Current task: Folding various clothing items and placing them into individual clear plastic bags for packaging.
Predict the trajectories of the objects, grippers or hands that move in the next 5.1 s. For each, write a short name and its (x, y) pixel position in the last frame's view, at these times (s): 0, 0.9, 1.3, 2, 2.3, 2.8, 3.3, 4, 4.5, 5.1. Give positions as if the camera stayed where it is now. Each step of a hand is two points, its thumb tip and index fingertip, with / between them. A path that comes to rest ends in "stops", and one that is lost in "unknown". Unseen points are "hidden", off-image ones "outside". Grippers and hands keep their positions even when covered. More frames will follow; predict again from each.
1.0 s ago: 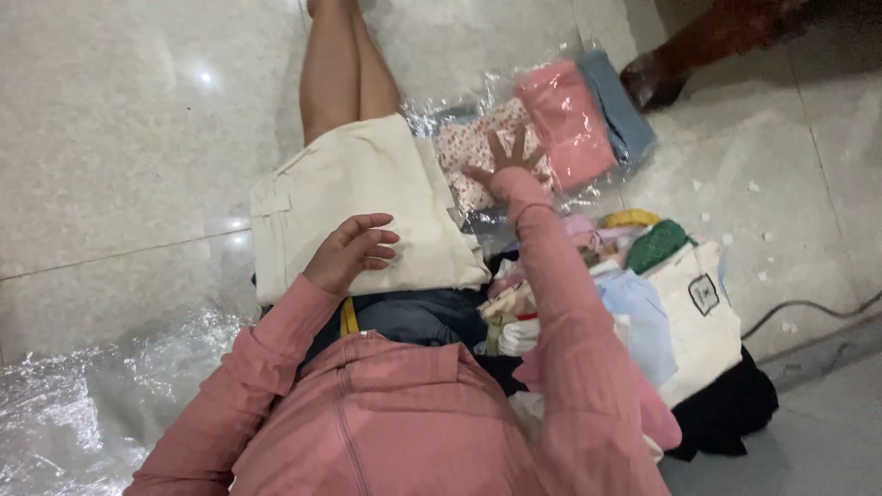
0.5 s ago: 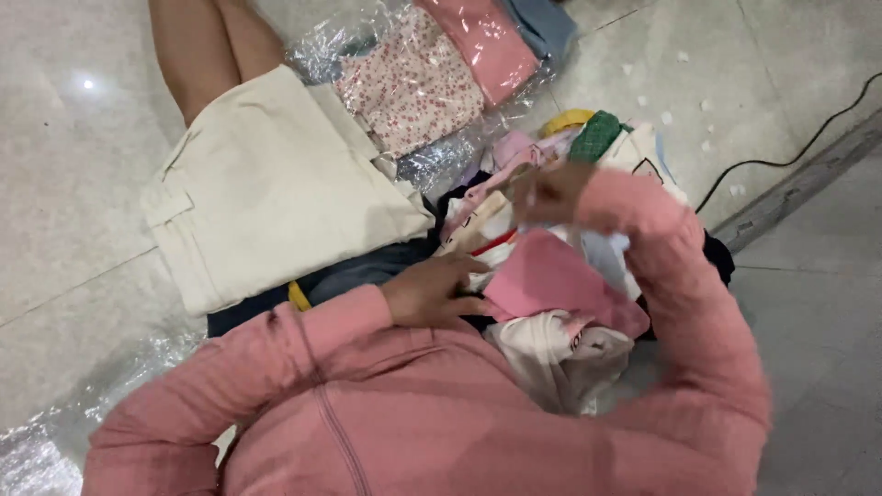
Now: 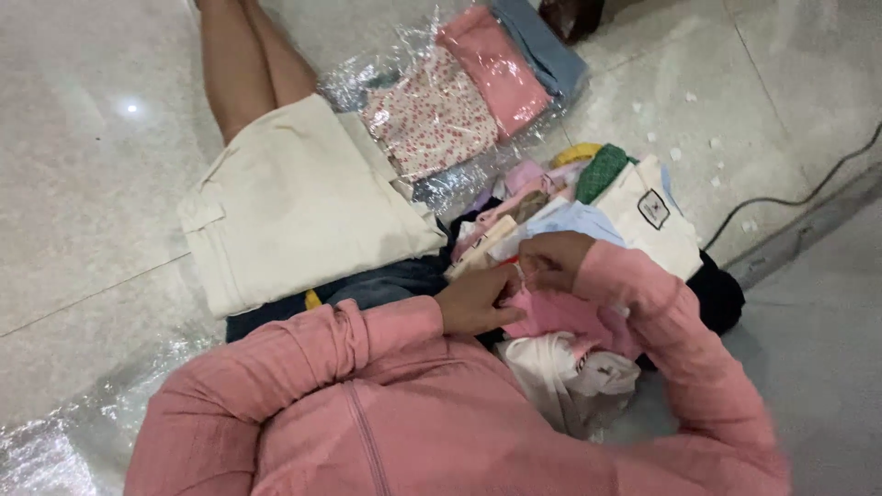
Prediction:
small pink shorts: (558, 311) (100, 199) (21, 187) (154, 216) (174, 226) (117, 245) (193, 231) (76, 255) outside outside
left hand: (518, 312)/(509, 290) (238, 167)/(253, 185) (247, 197)/(247, 167) (87, 191)/(111, 175) (163, 182)/(141, 179) (97, 205)/(84, 172) (225, 258)/(147, 204) (137, 241)/(135, 206) (54, 195)/(57, 214) (77, 212)/(70, 176)
right hand: (533, 284)/(523, 261) (307, 170)/(312, 108) (255, 172)/(238, 143) (324, 139)/(332, 131) (298, 187)/(321, 159) (316, 153)/(297, 130) (308, 236)/(281, 223) (265, 225)/(266, 215) (263, 112)/(261, 119) (246, 132)/(272, 123)

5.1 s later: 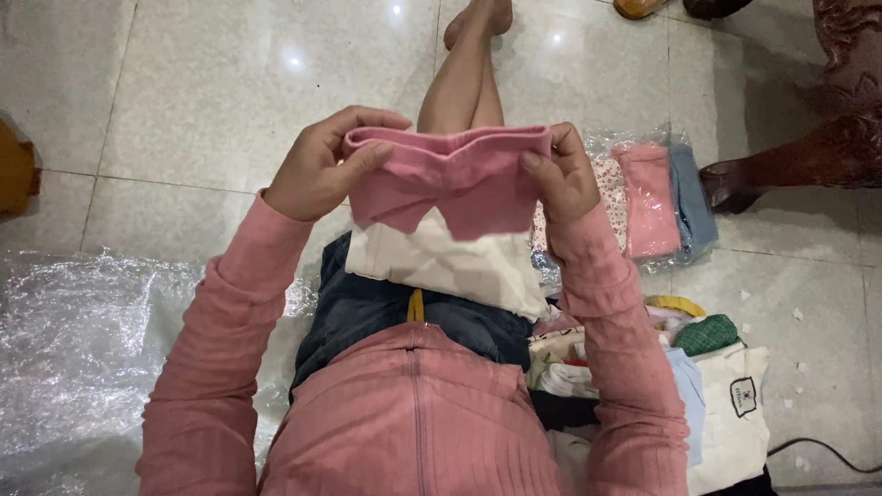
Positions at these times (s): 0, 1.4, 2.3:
small pink shorts: (446, 176) (496, 163) (455, 201)
left hand: (393, 149)/(402, 122) (431, 186)/(428, 167) (211, 342)/(187, 330)
right hand: (526, 151)/(540, 153) (562, 168)/(589, 153) (499, 211)/(498, 196)

